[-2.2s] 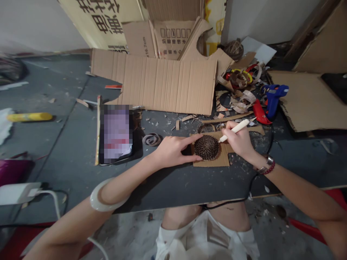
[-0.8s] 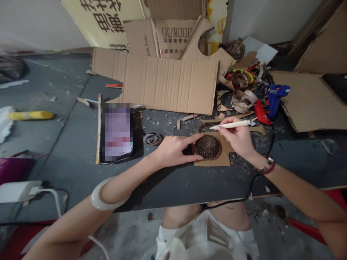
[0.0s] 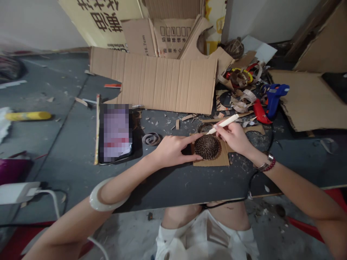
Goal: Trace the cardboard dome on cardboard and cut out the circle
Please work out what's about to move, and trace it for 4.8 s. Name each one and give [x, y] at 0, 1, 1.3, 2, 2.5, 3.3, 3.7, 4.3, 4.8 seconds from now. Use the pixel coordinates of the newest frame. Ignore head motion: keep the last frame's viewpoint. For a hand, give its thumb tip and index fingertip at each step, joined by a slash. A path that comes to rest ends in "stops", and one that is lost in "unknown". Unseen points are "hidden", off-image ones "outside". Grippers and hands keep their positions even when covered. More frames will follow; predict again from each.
white marker pen: [223, 123] [236, 178] [221, 180] [225, 177] [234, 138] [177, 149] [179, 154] [178, 155] [177, 148]
left hand: [201, 158]/[202, 134] [201, 158]/[203, 134] [200, 157]/[202, 134] [200, 157]/[203, 133] [201, 157]/[202, 133] [232, 176]/[236, 162] [222, 172]/[229, 156] [220, 172]/[225, 159] [222, 171]/[228, 157]
right hand: [214, 125]/[215, 133] [218, 170]/[220, 174] [209, 173]/[214, 176] [215, 168]/[221, 175] [219, 139]/[219, 135] [181, 157]/[188, 159] [186, 159]/[190, 162] [185, 158]/[186, 159] [183, 153]/[184, 154]

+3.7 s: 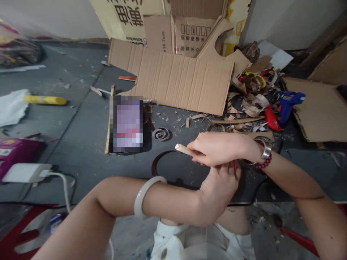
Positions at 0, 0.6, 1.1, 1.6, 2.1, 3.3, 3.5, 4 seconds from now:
white marker pen: [189, 152] [187, 153] [186, 146] [186, 130] [191, 130] [205, 122] [210, 120] [213, 125]
right hand: [195, 158]/[199, 161] [194, 156]/[194, 158] [192, 152]/[192, 153] [191, 138]/[193, 141] [192, 140]/[196, 141] [200, 130]/[203, 132] [205, 130]/[207, 131] [210, 133]/[208, 135]

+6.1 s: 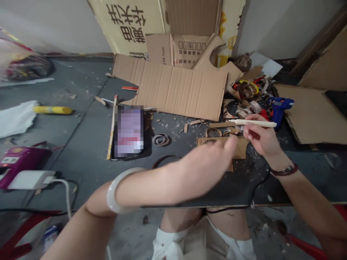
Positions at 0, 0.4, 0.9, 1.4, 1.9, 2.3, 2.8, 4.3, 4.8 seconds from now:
brown corrugated cardboard dome: [212, 152] [212, 152] [212, 152] [212, 152] [212, 152] [212, 152] [212, 152] [165, 115] [162, 122]
white marker pen: [253, 123] [247, 125] [242, 129] [244, 127] [239, 130] [238, 133] [192, 124] [188, 124] [188, 124]
left hand: [216, 158]/[231, 146] [213, 134]/[219, 133] [222, 133]/[227, 124] [221, 130]/[225, 123] [223, 133]/[228, 124] [224, 133]/[232, 123] [186, 121]/[189, 119] [170, 121]/[158, 115] [165, 127]/[166, 112]
right hand: [246, 123]/[247, 120] [250, 123]/[247, 124] [244, 128]/[240, 127] [247, 126]/[243, 125] [242, 130]/[236, 128] [239, 132]/[235, 130] [217, 167]/[213, 137] [228, 143]/[228, 145] [259, 129]/[264, 123]

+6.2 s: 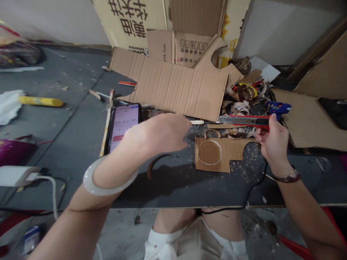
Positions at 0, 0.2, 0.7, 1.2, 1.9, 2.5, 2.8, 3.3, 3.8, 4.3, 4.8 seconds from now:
red and black utility knife: [248, 121] [249, 117] [253, 124] [253, 127] [251, 132] [250, 132] [243, 134] [252, 131] [255, 128] [261, 126] [258, 138]
small curled cardboard strip ring: [213, 134] [213, 134] [200, 132] [190, 132] [176, 131] stops
right hand: [273, 113]/[263, 127] [271, 112]/[258, 121] [276, 113]/[259, 125] [269, 114]/[257, 122] [262, 119]/[249, 125] [242, 130]/[240, 130] [235, 132]/[230, 129] [251, 126]/[245, 124] [260, 123]/[249, 121] [266, 123]/[254, 119] [240, 134]/[238, 133]

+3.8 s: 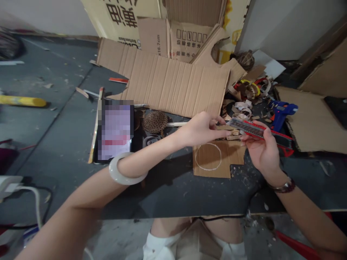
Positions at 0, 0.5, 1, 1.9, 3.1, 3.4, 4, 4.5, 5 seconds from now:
red and black utility knife: [260, 134] [266, 132] [263, 146] [252, 147] [250, 156] [251, 154] [253, 153] [253, 153] [253, 156]
left hand: [230, 134]/[226, 128] [219, 123]/[214, 123] [175, 119]/[179, 109] [194, 171]/[198, 161] [194, 173]/[198, 160] [193, 176]/[195, 164] stops
right hand: [265, 127]/[252, 124] [272, 128]/[259, 122] [242, 138]/[240, 137] [230, 143]/[226, 140] [229, 149]/[225, 147] [231, 149]/[226, 145] [232, 148]/[228, 145] [233, 147]/[228, 144] [232, 150]/[227, 147]

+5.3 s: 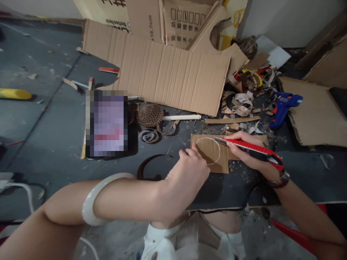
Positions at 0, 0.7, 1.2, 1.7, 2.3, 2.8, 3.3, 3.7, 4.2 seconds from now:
red and black utility knife: [251, 150] [252, 151] [254, 150] [255, 151] [252, 156] [254, 158] [255, 159] [253, 159] [251, 162]
left hand: [193, 169]/[192, 161] [202, 164]/[205, 158] stops

